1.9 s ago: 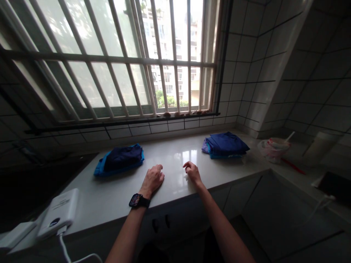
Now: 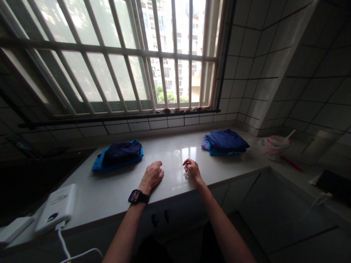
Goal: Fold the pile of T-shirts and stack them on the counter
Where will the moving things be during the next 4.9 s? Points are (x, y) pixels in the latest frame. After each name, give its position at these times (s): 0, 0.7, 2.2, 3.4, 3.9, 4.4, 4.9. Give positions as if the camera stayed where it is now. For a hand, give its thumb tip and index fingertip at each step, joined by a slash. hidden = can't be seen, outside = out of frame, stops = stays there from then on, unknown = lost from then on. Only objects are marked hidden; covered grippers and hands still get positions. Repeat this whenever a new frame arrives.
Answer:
navy blue polo shirt: (227, 140) (227, 140) hidden (180, 159) (179, 159) (181, 162) (184, 168)
left hand: (160, 170)/(162, 167) (160, 169)/(162, 167) (161, 169)/(163, 167) (161, 170)/(163, 167) (161, 170)/(164, 168) (168, 169)/(166, 167) (170, 173)/(169, 160)

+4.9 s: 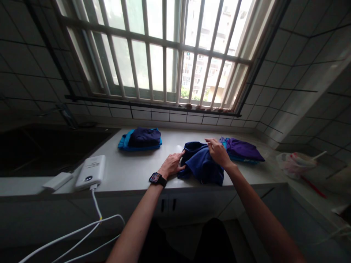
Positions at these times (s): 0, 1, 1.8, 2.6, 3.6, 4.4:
navy blue polo shirt: (201, 163) (197, 169) (200, 169) (198, 172) (200, 180) (199, 185)
left hand: (185, 165)/(185, 153) (176, 154)/(176, 152) (180, 156)/(180, 158) (172, 149)/(173, 147) (187, 168)/(188, 156) (189, 166)/(188, 152)
right hand: (207, 147)/(203, 142) (207, 158)/(203, 151) (215, 149)/(208, 141) (213, 157)/(213, 152) (211, 157)/(214, 161) (222, 163)/(213, 158)

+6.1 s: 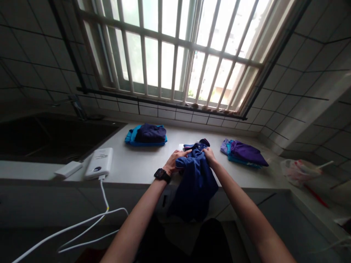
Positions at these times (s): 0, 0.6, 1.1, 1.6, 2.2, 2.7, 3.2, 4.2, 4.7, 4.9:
navy blue polo shirt: (195, 179) (196, 182) (196, 195) (202, 183) (193, 172) (190, 180) (191, 181) (187, 181) (179, 179) (182, 184)
left hand: (188, 160)/(192, 154) (186, 162)/(189, 159) (191, 188)/(194, 175) (188, 146)/(189, 141) (187, 130)/(184, 125) (181, 158)/(181, 153) (182, 152)/(187, 142) (173, 150)/(174, 150) (170, 138)/(164, 134) (183, 158)/(182, 150)
right hand: (200, 149)/(204, 149) (210, 152)/(207, 156) (209, 152)/(208, 148) (208, 154)/(205, 150) (210, 151)/(212, 148) (213, 151)/(212, 146) (206, 150)/(203, 151) (221, 146)/(219, 144) (221, 148)/(220, 144) (222, 147)/(221, 145)

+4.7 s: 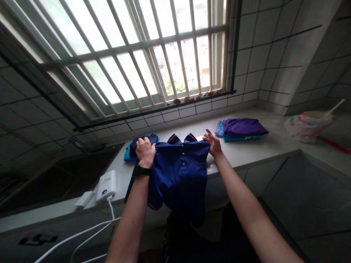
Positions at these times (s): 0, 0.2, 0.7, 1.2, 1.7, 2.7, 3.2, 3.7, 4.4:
navy blue polo shirt: (177, 178) (183, 181) (185, 179) (185, 180) (187, 175) (189, 175) (187, 173) stops
left hand: (157, 143)/(152, 142) (179, 156)/(177, 149) (178, 155)/(174, 149) (176, 154)/(174, 149) (173, 154)/(171, 149) (169, 154)/(168, 147) (173, 155)/(174, 150) (173, 152)/(173, 148) (174, 152)/(174, 149)
right hand: (208, 134)/(208, 130) (209, 133)/(210, 131) (204, 147)/(211, 146) (203, 153)/(209, 153) (214, 133)/(219, 134) (192, 155)/(193, 149) (191, 149)/(193, 141) (190, 151)/(190, 143) (222, 137)/(220, 134)

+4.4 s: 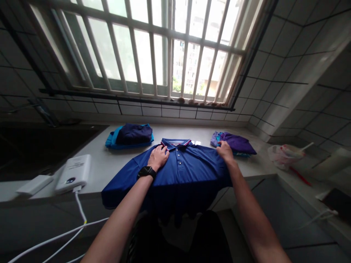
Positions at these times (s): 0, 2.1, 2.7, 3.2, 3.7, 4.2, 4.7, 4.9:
navy blue polo shirt: (175, 175) hidden (171, 177) (170, 177) (170, 175) (174, 174) (178, 175) (185, 176)
left hand: (167, 152)/(167, 148) (167, 151)/(167, 148) (167, 151)/(167, 148) (167, 152)/(167, 148) (167, 153)/(166, 146) (141, 158)/(140, 157) (146, 146)/(145, 150) (182, 147)/(182, 146)

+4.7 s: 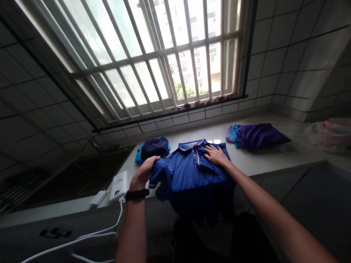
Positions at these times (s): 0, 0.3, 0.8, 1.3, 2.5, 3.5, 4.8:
navy blue polo shirt: (196, 178) (203, 177) (204, 181) (202, 182) (199, 176) (197, 173) (201, 173)
left hand: (162, 156)/(163, 159) (194, 150)/(195, 149) (182, 154)/(181, 154) unknown
right hand: (204, 155)/(202, 148) (206, 156)/(203, 149) (214, 144)/(210, 145) (207, 151)/(206, 151) (215, 159)/(211, 157) (231, 175)/(225, 172) (246, 188)/(244, 180)

